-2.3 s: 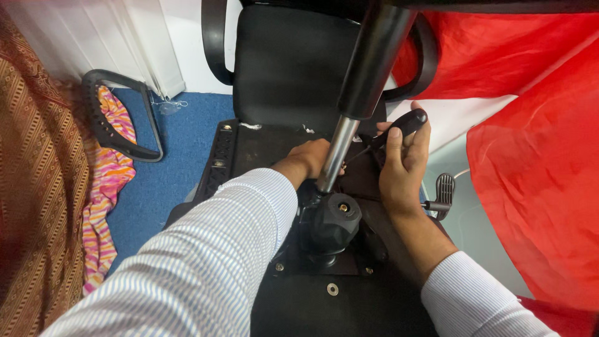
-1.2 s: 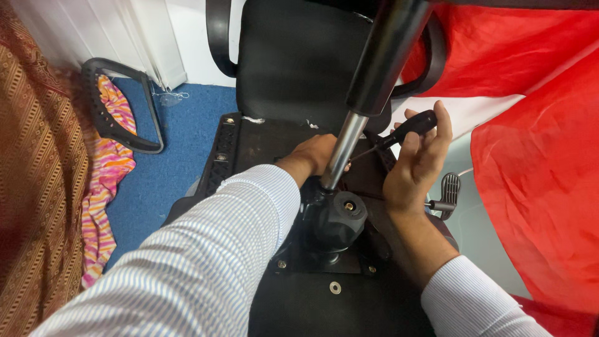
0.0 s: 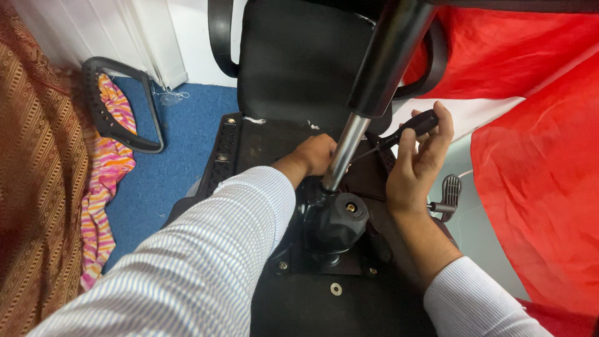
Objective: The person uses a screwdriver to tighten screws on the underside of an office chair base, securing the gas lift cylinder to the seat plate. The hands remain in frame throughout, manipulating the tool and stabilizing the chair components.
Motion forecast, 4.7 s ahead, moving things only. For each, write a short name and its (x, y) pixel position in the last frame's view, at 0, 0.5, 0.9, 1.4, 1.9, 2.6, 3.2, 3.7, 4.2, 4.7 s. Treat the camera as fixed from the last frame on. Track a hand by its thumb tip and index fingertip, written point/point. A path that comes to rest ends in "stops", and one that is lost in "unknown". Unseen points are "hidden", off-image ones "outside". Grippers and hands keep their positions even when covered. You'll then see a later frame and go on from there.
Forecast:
black-handled screwdriver: (393, 139) (377, 128) (380, 128) (383, 127) (383, 128) (385, 127) (383, 126) (380, 128) (380, 127) (385, 131)
right hand: (408, 133)/(439, 107) (385, 114)/(403, 90) (393, 108)/(404, 89) (400, 106)/(407, 82) (405, 107)/(409, 79) (402, 108)/(409, 81) (398, 110)/(404, 82) (395, 108)/(400, 82) (392, 107)/(406, 86) (401, 111)/(409, 91)

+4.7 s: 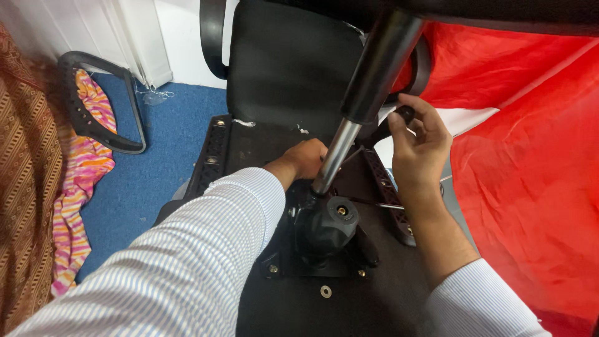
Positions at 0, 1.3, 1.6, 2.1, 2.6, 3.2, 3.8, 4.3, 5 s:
black-handled screwdriver: (375, 137) (373, 136) (373, 134) (372, 133) (371, 133) (372, 132) (372, 134) (383, 133) (473, 171)
left hand: (337, 169)/(331, 170) (338, 170)/(333, 172) (338, 171)/(332, 171) (332, 170)/(332, 169) (333, 171)/(331, 170) (334, 170)/(332, 171) (333, 170)/(332, 171) (335, 165)/(329, 164) (283, 142)/(289, 131)
right hand: (391, 118)/(399, 99) (388, 115)/(398, 85) (390, 113)/(397, 87) (392, 109)/(395, 84) (387, 115)/(391, 97) (392, 113)/(396, 94) (392, 120)/(393, 98) (406, 129)/(415, 108) (542, 140)/(544, 122)

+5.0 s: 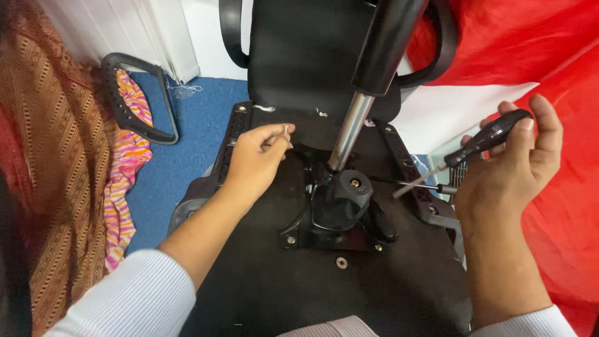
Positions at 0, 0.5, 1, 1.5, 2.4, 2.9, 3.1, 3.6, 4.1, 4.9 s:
black-handled screwdriver: (465, 153) (419, 238) (421, 245) (434, 257) (380, 255) (344, 261) (347, 264) (421, 223) (443, 194) (415, 213)
silver screw: (285, 131) (349, 164) (373, 197) (389, 218) (339, 263) (310, 247) (310, 249) hidden hidden hidden
left hand: (288, 137)/(294, 128) (339, 176)/(342, 162) (379, 206)/(376, 189) (364, 231)/(337, 165) (291, 214)/(305, 186) (297, 210)/(299, 190) (304, 218)/(299, 206) (329, 251)/(307, 201) (361, 215)/(341, 162) (369, 237)/(339, 160)
right hand: (526, 117)/(529, 100) (386, 175)/(374, 169) (387, 192)/(386, 180) (397, 214)/(398, 205) (346, 272)/(342, 258) (323, 266)/(317, 246) (324, 268)/(319, 248) (384, 220)/(383, 198) (483, 167)/(491, 146) (447, 182)/(441, 163)

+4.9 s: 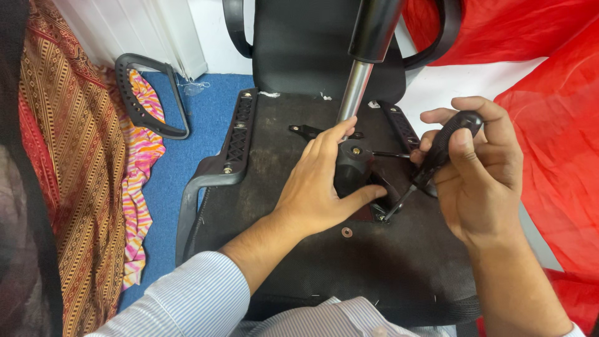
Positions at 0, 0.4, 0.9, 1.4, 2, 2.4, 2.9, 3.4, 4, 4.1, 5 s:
black-handled screwdriver: (431, 165) (431, 164) (429, 168) (434, 167) (421, 165) (425, 178) (419, 164) (432, 168) (420, 171) (421, 169) (425, 164)
left hand: (383, 195)/(350, 118) (375, 189)/(354, 123) (374, 189)/(357, 129) (374, 190)/(359, 132) (372, 189)/(357, 131) (375, 190)/(359, 132) stops
right hand: (465, 129)/(459, 110) (467, 126)/(461, 108) (491, 113)/(448, 127) (484, 104)/(458, 122) (472, 105)/(440, 116) (490, 102)/(476, 148) (459, 98)/(428, 102) (480, 106)/(466, 106) (465, 112)/(441, 126) (453, 102)/(432, 112) (468, 95)/(441, 112)

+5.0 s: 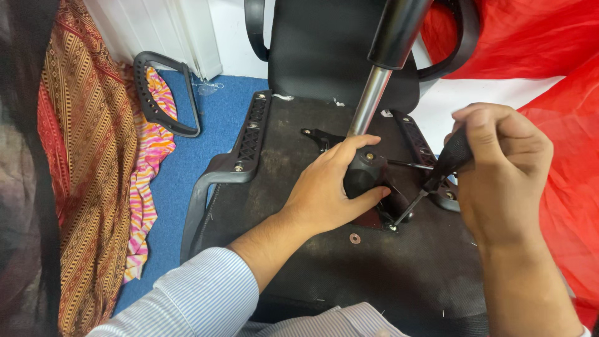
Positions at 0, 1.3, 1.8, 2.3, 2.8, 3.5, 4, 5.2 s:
left hand: (388, 195)/(376, 135) (391, 240)/(382, 209) (393, 239)/(366, 222) (391, 238)/(368, 229) (393, 237)/(366, 226) stops
right hand: (488, 106)/(459, 122) (489, 109)/(463, 112) (449, 121)/(447, 102) (463, 123)/(458, 108) (477, 126)/(462, 111) (484, 120)/(466, 113) (459, 117)/(454, 109) (474, 131)/(459, 115)

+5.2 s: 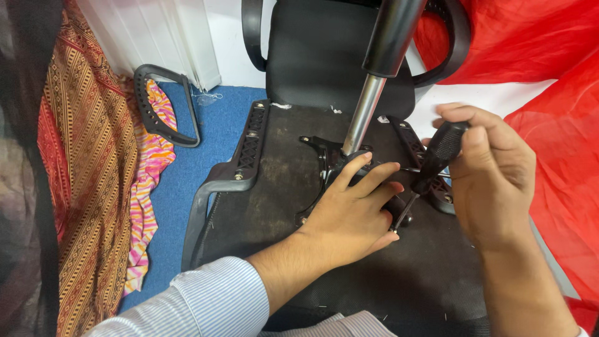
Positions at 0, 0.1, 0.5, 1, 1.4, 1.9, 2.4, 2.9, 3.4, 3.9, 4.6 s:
right hand: (468, 136)/(452, 121) (453, 127)/(452, 117) (469, 125)/(465, 122) (461, 124)/(460, 113) (467, 120)/(461, 117) (454, 131)/(453, 111) (456, 133)/(448, 107) (477, 134)/(462, 112) (469, 129)/(457, 107) (472, 122)/(460, 104) (475, 133)/(462, 110)

